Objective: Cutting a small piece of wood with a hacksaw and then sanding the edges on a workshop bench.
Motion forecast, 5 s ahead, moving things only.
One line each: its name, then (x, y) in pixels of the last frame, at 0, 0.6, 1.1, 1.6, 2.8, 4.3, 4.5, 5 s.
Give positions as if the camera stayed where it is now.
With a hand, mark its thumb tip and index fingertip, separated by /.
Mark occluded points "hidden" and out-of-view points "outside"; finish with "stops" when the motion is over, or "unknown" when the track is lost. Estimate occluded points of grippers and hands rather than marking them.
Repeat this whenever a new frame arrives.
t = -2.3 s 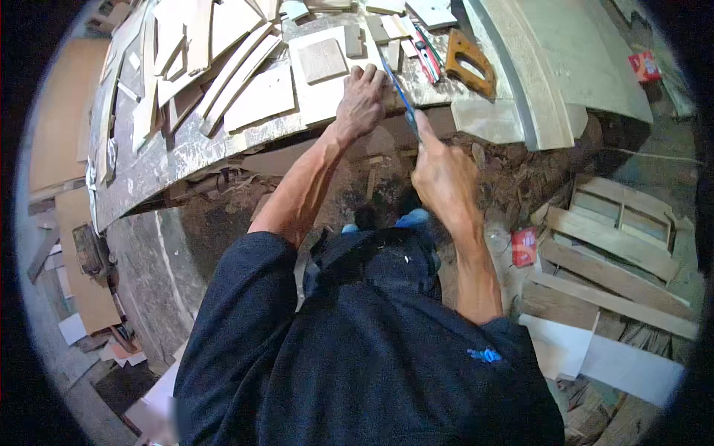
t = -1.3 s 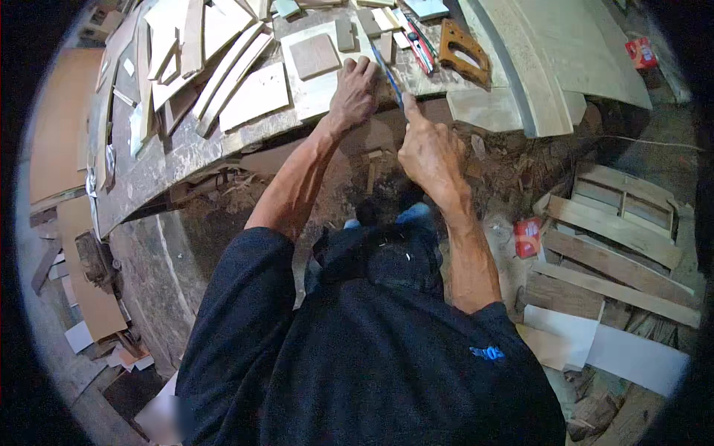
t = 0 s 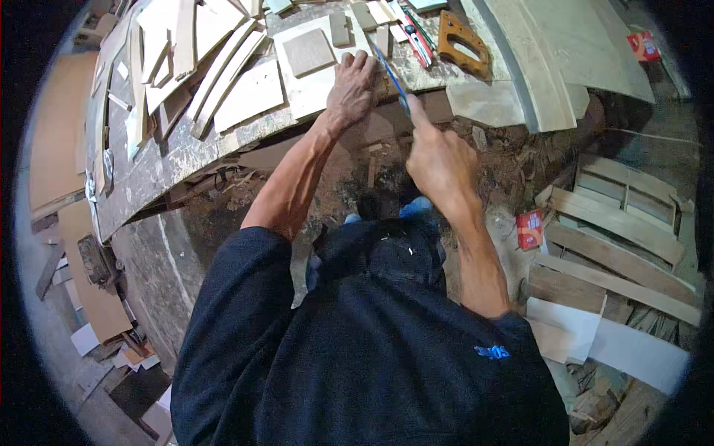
blue hacksaw: (397, 86) (397, 82) (401, 90) (394, 86) (402, 98) (396, 81) (395, 81) (396, 68)
left hand: (370, 93)/(375, 66) (375, 88)/(374, 66) (369, 85)/(373, 63) (366, 88)/(371, 67) (368, 84)/(371, 68) (369, 73)/(366, 60) (370, 67)/(366, 56) (372, 70)/(362, 55)
right hand: (418, 142)/(416, 107) (421, 142)/(415, 97) (423, 139)/(416, 97) (425, 148)/(417, 105) (422, 150)/(419, 109) (417, 131)/(413, 93) (414, 127)/(412, 89) (417, 120)/(415, 81)

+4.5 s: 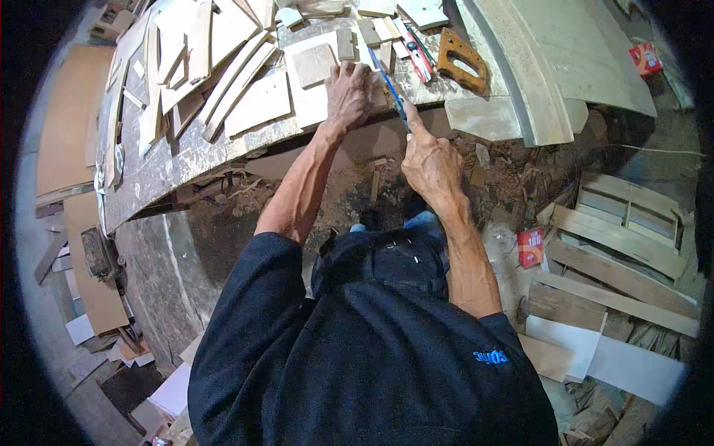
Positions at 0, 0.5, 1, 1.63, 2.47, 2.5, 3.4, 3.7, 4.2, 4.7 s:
left hand: (373, 82)/(369, 70) (375, 84)/(366, 69) (372, 82)/(363, 67) (367, 85)/(367, 67) (375, 81)/(367, 66) (376, 80)/(367, 67) (373, 76)/(365, 64) (369, 88)/(365, 67) (375, 88)/(374, 70) (367, 95)/(378, 71)

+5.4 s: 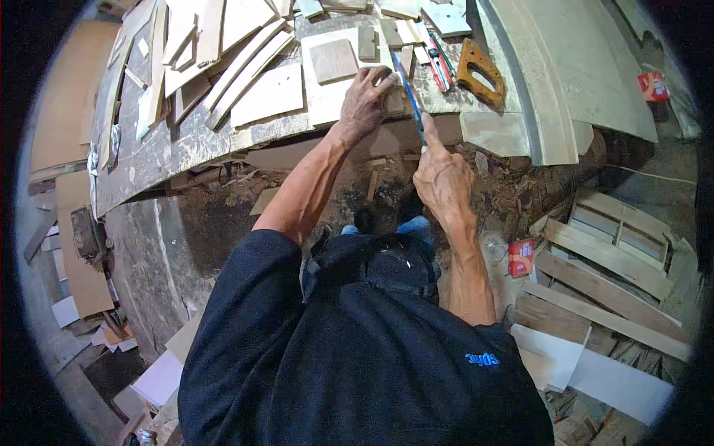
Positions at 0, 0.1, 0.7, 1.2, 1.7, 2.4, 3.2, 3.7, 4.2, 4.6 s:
right hand: (425, 152)/(429, 113) (425, 152)/(429, 114) (423, 148)/(427, 110) (428, 136)/(428, 101) (427, 136)/(429, 100) (421, 147)/(423, 111) (419, 143)/(426, 104) (416, 146)/(424, 108) (415, 146)/(419, 109) (417, 139)/(422, 104)

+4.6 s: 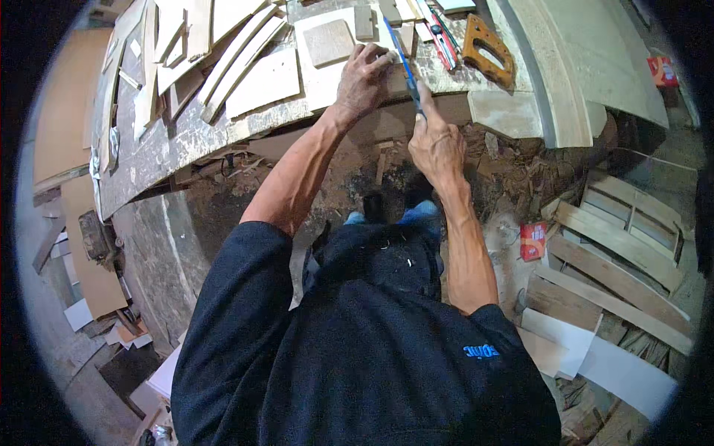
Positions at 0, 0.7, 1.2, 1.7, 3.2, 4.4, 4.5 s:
blue hacksaw: (408, 71) (411, 89) (408, 83) (406, 75) (408, 78) (406, 72) (410, 88)
right hand: (420, 123)/(423, 85) (423, 143)/(426, 108) (419, 135)/(425, 97) (420, 127)/(423, 90) (421, 134)/(426, 97) (423, 125)/(424, 87) (422, 143)/(427, 106)

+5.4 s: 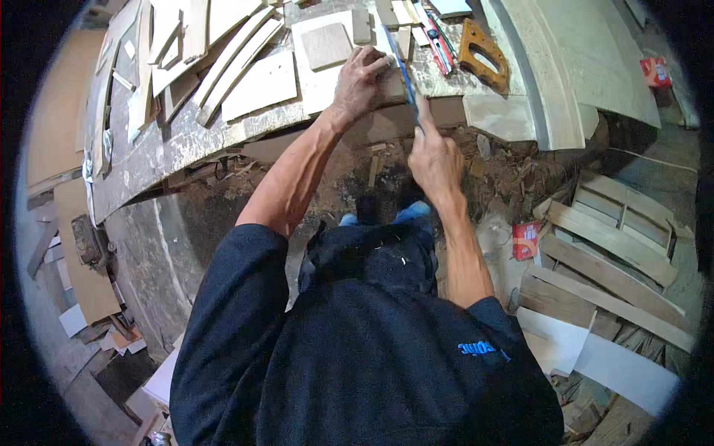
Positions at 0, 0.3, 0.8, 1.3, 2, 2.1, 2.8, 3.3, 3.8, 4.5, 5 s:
blue hacksaw: (407, 83) (405, 77) (411, 79) (411, 93) (406, 69) (406, 69) (410, 82) (415, 96) (417, 99) (419, 92) (414, 81)
left hand: (379, 75)/(391, 60) (380, 76)/(394, 60) (382, 76)/(394, 60) (382, 78)/(395, 60) (383, 68)/(381, 48) (382, 65)/(376, 47) (385, 78)/(384, 65) (383, 80)/(386, 69) (381, 75)/(385, 64) (393, 83)/(396, 67) (384, 80)/(392, 63)
right hand: (422, 136)/(425, 99) (419, 129)/(423, 91) (424, 134)/(426, 97) (422, 141)/(427, 102) (415, 120)/(421, 83) (415, 123)/(422, 84) (420, 140)/(425, 99) (428, 155)/(432, 112) (429, 160)/(435, 117) (430, 156)/(437, 114) (428, 140)/(430, 99)

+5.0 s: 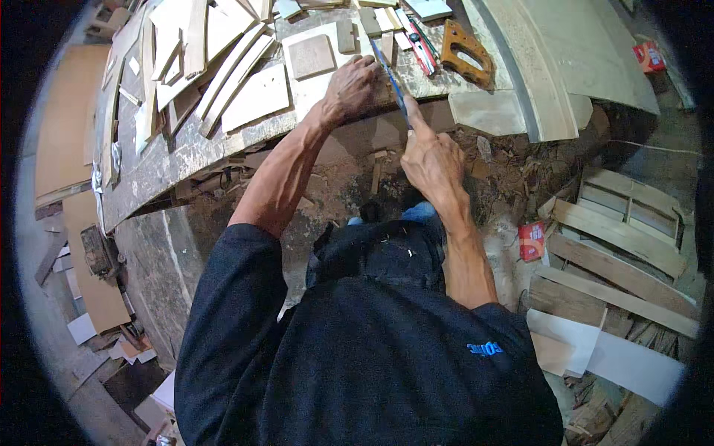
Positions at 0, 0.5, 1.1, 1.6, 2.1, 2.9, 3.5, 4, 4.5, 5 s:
blue hacksaw: (395, 85) (403, 98) (398, 83) (396, 82) (405, 98) (400, 92) (398, 89) (395, 78) (393, 84) (395, 84)
left hand: (371, 86)/(378, 70) (368, 82)/(378, 67) (375, 82)/(379, 70) (379, 81)/(374, 66) (377, 75)/(373, 62) (378, 80)/(373, 58) (380, 79)/(372, 60) (380, 75)/(372, 57) (376, 78)/(370, 57) (384, 78)/(373, 60)
right hand: (412, 140)/(412, 100) (420, 154)/(418, 112) (417, 139)/(416, 98) (412, 137)/(414, 94) (425, 154)/(424, 112) (420, 147)/(417, 106) (415, 146)/(414, 105) (410, 128)/(411, 91) (411, 139)/(410, 97) (412, 138)/(414, 97)

